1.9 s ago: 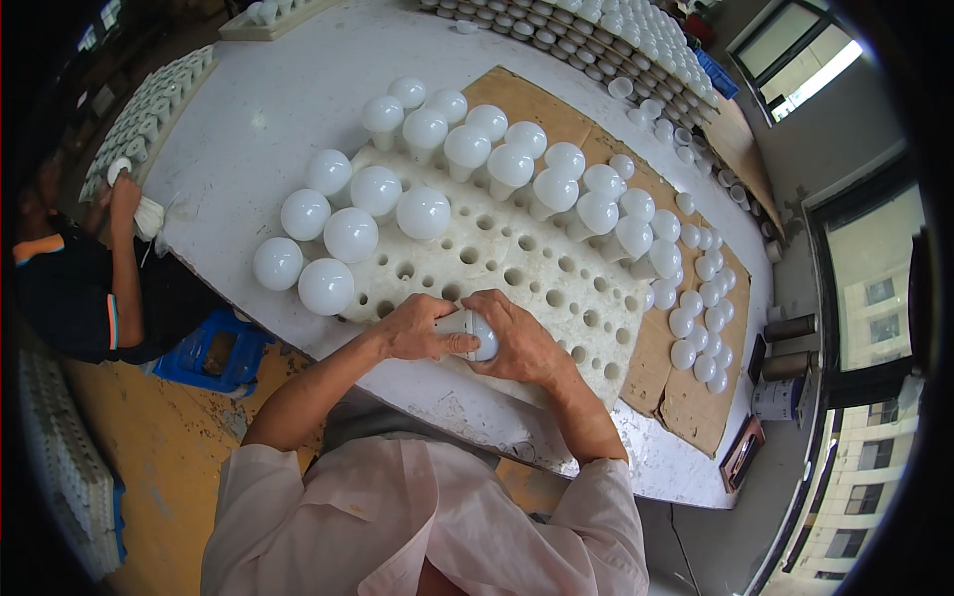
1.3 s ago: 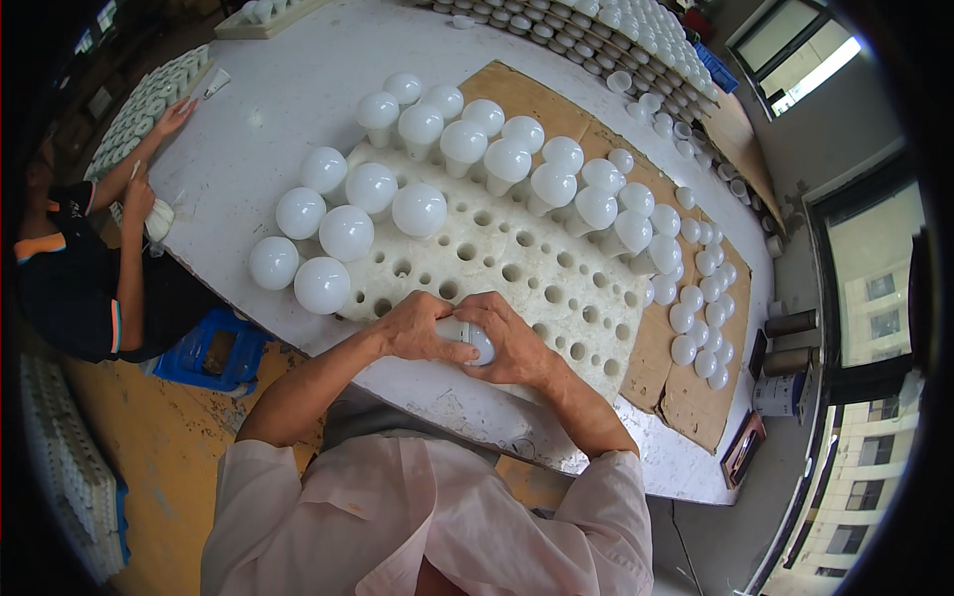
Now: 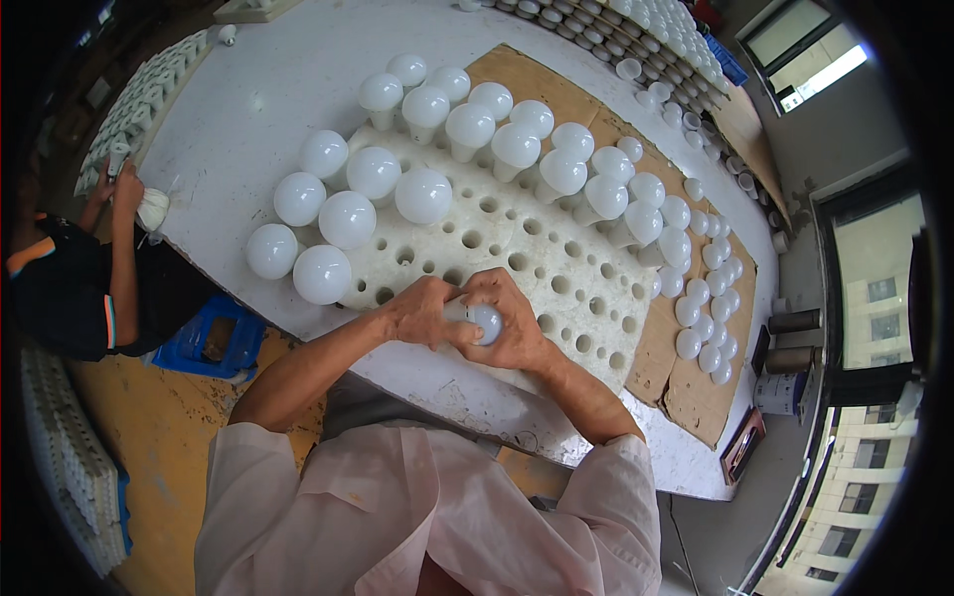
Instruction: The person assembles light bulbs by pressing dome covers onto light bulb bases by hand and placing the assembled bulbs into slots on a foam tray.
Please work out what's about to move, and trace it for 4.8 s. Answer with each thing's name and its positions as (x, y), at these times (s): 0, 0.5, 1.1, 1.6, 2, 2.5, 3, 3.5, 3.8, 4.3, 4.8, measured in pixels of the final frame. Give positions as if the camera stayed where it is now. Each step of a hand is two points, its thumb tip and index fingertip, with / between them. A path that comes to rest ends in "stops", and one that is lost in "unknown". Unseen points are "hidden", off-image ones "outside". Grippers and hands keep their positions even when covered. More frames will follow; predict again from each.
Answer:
white light bulb: (475, 320) (479, 294) (490, 290) (493, 296) (491, 298) (481, 321) (481, 300) (419, 240) (400, 244) stops
white light bulb base: hidden hidden hidden hidden hidden (81, 195) (81, 195) (81, 195) (81, 195) (81, 195) (294, 130)
left hand: (473, 339)/(453, 321) (452, 258)/(487, 292) (477, 304)/(483, 303) (483, 302)/(483, 312) (506, 322)/(484, 298) (501, 337)/(497, 299) (461, 288)/(475, 283) (419, 359)/(425, 358) (388, 388)/(392, 377) (272, 182)/(285, 141) (290, 145)/(281, 125)
right hand: (464, 340)/(468, 296) (466, 331)/(492, 253) (469, 321)/(503, 253) (465, 327)/(497, 257) (467, 330)/(494, 270) (464, 339)/(485, 289) (463, 328)/(488, 264) (420, 271)/(428, 208) (441, 278)/(434, 221) (616, 308)/(633, 291) (656, 350)/(672, 343)

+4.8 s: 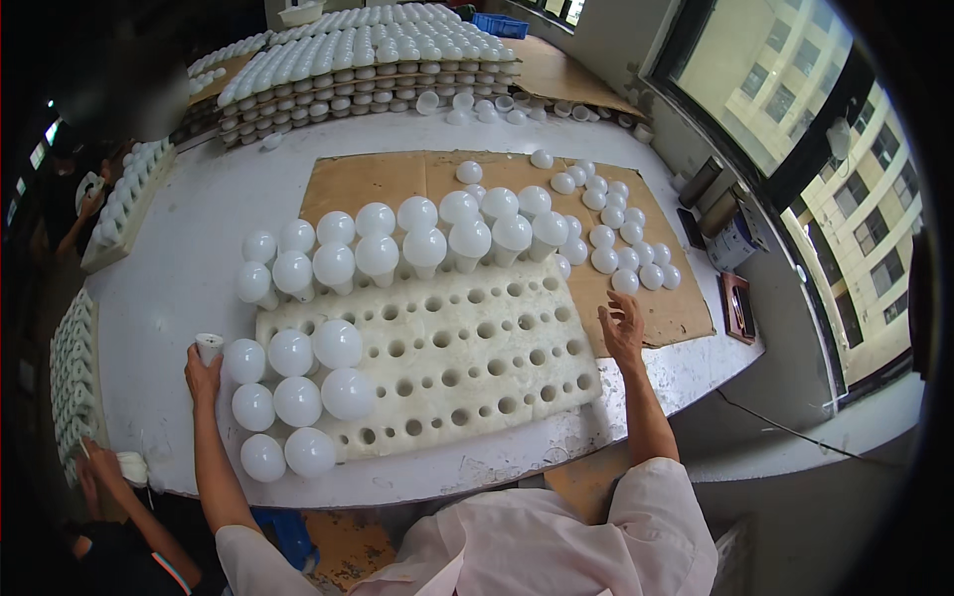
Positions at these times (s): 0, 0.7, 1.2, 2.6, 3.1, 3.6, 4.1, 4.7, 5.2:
white light bulb base: (209, 349) (319, 493) (451, 430) (444, 432) (447, 438) (450, 426) (451, 423) (448, 432) (429, 448)
white dome cover: (625, 282) (623, 271) (513, 352) (486, 406) (488, 410) (490, 397) (489, 398) (490, 415) (479, 396)
left hand: (213, 358)/(195, 346) (343, 519)/(318, 467) (474, 430)/(460, 387) (479, 444)/(461, 411) (491, 433)/(461, 413) (492, 424)/(457, 404) (489, 421)/(462, 405) (491, 429)/(459, 412) (476, 403)/(460, 408)
right hand: (601, 309)/(608, 293) (619, 280)/(623, 260) (516, 389)/(499, 324) (486, 442)/(459, 382) (479, 430)/(459, 388) (480, 419)/(461, 390) (480, 417)/(461, 390) (480, 423)/(463, 410) (469, 417)/(455, 391)

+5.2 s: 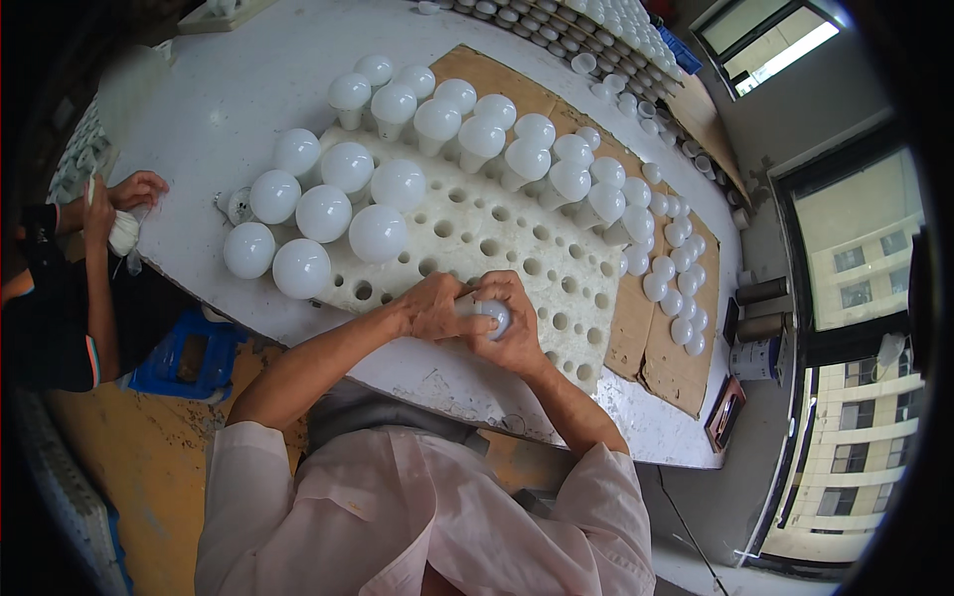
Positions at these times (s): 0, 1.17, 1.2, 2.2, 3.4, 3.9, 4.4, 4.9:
white light bulb base: (467, 308) (441, 287) (432, 287) hidden hidden hidden hidden hidden
white dome cover: (493, 319) (473, 271) (460, 273) (356, 291) stops
white light bulb base: (236, 204) (236, 204) (236, 204) (215, 156) (439, 313) (478, 308) (475, 318) (472, 322)
white dome cover: hidden hidden hidden hidden (663, 286) (540, 302) (526, 318) (514, 326)
left hand: (487, 324)/(462, 323) (402, 337)/(428, 338) (400, 352)/(424, 349) (228, 160)/(202, 176) (449, 350)/(457, 306) (486, 345)/(486, 308) (480, 355)/(479, 318) (473, 360)/(474, 321)
right hand: (469, 334)/(475, 300) (440, 310)/(484, 241) (433, 307)/(475, 237) (530, 311)/(546, 278) (653, 290)/(669, 270) (521, 337)/(536, 273) (505, 356)/(516, 290) (495, 365)/(500, 293)

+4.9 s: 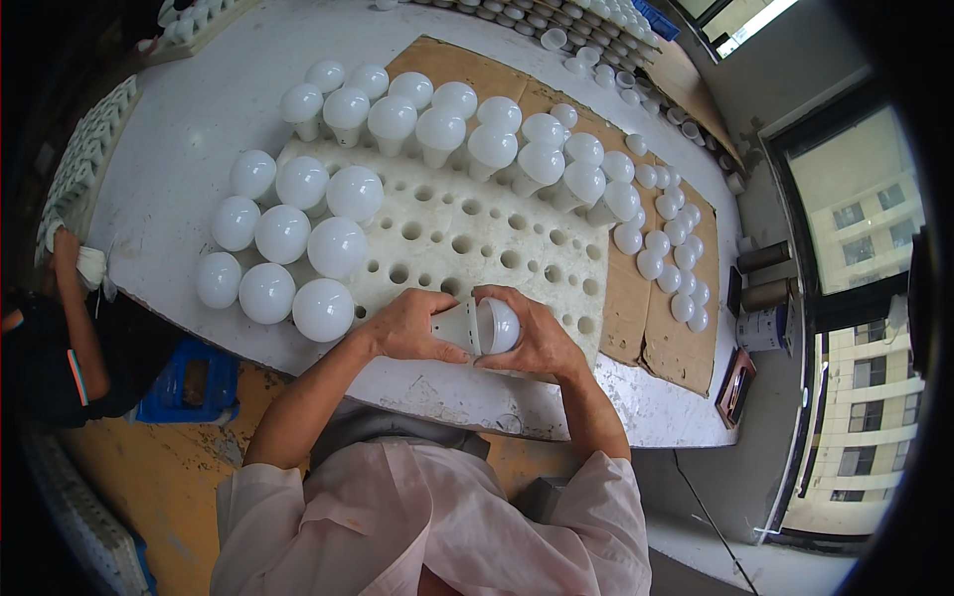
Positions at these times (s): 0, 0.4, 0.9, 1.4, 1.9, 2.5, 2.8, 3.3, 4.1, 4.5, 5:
white light bulb base: (456, 325) (455, 331) (450, 336) (448, 335) (451, 325) (453, 332) (447, 337) (437, 335) (456, 335) (462, 321) (459, 320)
white dome cover: (498, 326) (491, 334) (485, 344) (484, 345) (487, 331) (490, 336) (488, 361) (481, 367) (496, 334) (497, 316) (492, 317)
left hand: (459, 365)/(458, 323) (460, 370)/(460, 320) (466, 373)/(464, 321) (466, 364)/(451, 331) (474, 352)/(449, 336) (473, 365)/(463, 327) (467, 374)/(461, 332) (464, 376)/(456, 342) (470, 375)/(468, 319) (463, 336)/(461, 289) (457, 332)/(463, 282)
right hand: (481, 369)/(481, 293) (475, 371)/(474, 298) (459, 362)/(457, 307) (457, 354)/(459, 326) (460, 345)/(465, 317) (463, 357)/(462, 316) (464, 360)/(452, 337) (453, 361)/(447, 346) (493, 364)/(487, 305) (478, 358)/(491, 284) (473, 354)/(484, 293)

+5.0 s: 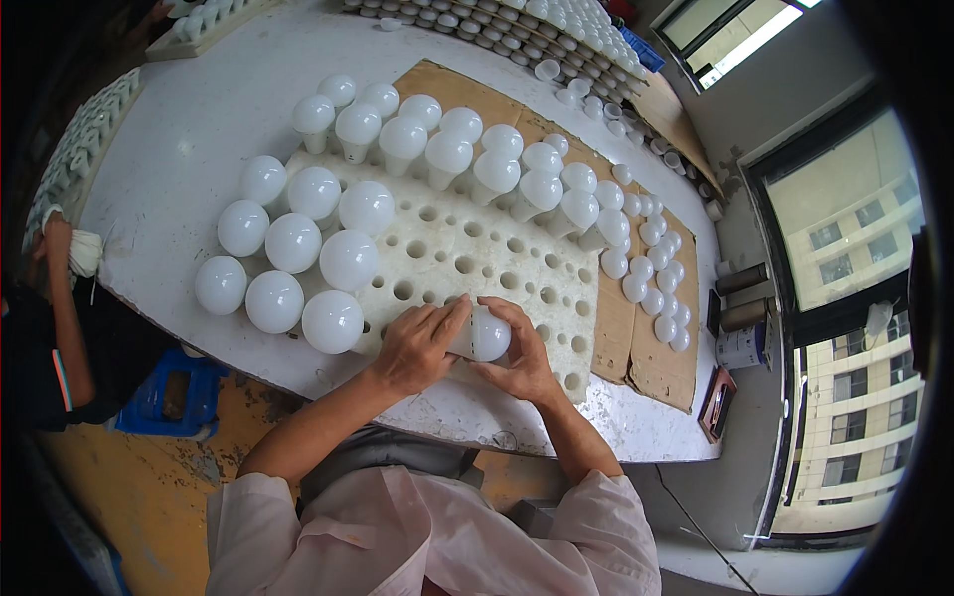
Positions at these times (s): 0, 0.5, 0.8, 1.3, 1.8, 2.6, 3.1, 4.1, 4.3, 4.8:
white light bulb base: (462, 335) (456, 325) (451, 331) (450, 241) hidden hidden hidden hidden hidden hidden
white dome cover: (492, 334) (487, 316) (482, 314) (481, 220) (424, 220) stops
white light bulb base: hidden hidden hidden (52, 196) (52, 196) (52, 196) (52, 196) (153, 252) (170, 355) (473, 416)
white dome cover: hidden hidden hidden hidden hidden hidden hidden (627, 284) (582, 298) (516, 366)
left hand: (456, 349)/(468, 298) (475, 355)/(471, 303) (471, 343)/(475, 342) (437, 392)/(441, 343) (398, 373)/(417, 333) (398, 362)/(415, 325) (420, 438)/(433, 433) (182, 249)/(172, 243) (214, 350)/(203, 322) (466, 417)/(463, 362)
right hand: (473, 369)/(487, 310) (515, 318)/(507, 291) (487, 349)/(496, 287) (455, 254)/(497, 191) (505, 266)/(528, 219) (599, 234)/(610, 213) (595, 250)/(605, 233) (620, 291)/(641, 265) (562, 313)/(590, 266) (497, 405)/(508, 332)

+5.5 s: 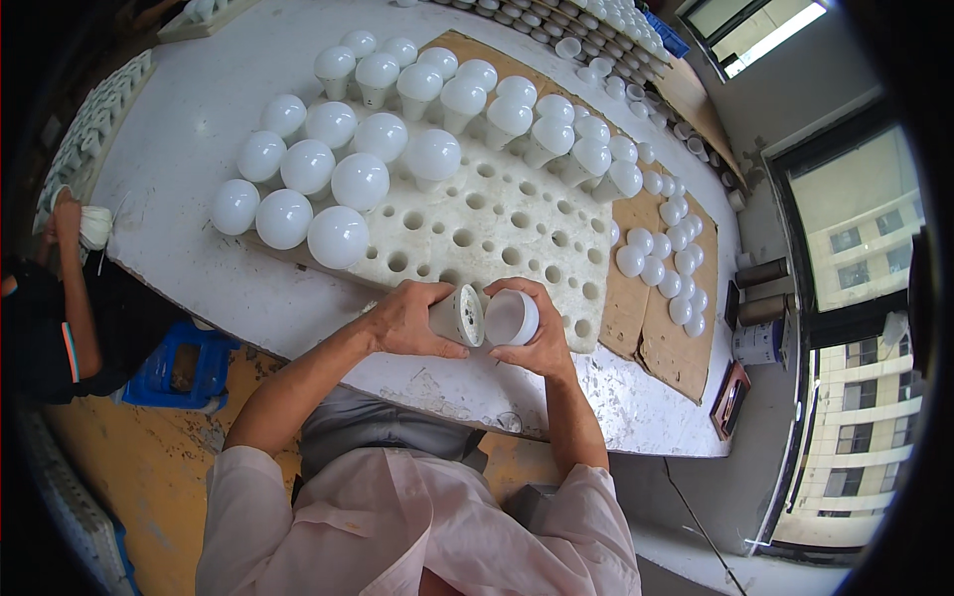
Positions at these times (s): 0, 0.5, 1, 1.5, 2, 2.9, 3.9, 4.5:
white light bulb base: (458, 316) (451, 320) (448, 328) (443, 338) (441, 364) hidden hidden hidden
white dome cover: (510, 317) (505, 320) (489, 332) (479, 347) (479, 377) (472, 382) hidden hidden
left hand: (459, 362)/(460, 308) (456, 363)/(456, 313) (452, 368)/(450, 326) (452, 379)/(450, 331) (464, 400)/(449, 351) (478, 386)/(445, 380) (481, 390)/(446, 363) (498, 319)/(463, 306)
right hand: (485, 359)/(502, 286) (482, 362)/(496, 289) (463, 368)/(470, 296) (452, 370)/(454, 309) (449, 382)/(451, 352) (447, 382)/(446, 359) (451, 377)/(451, 362) (476, 308)/(478, 288)

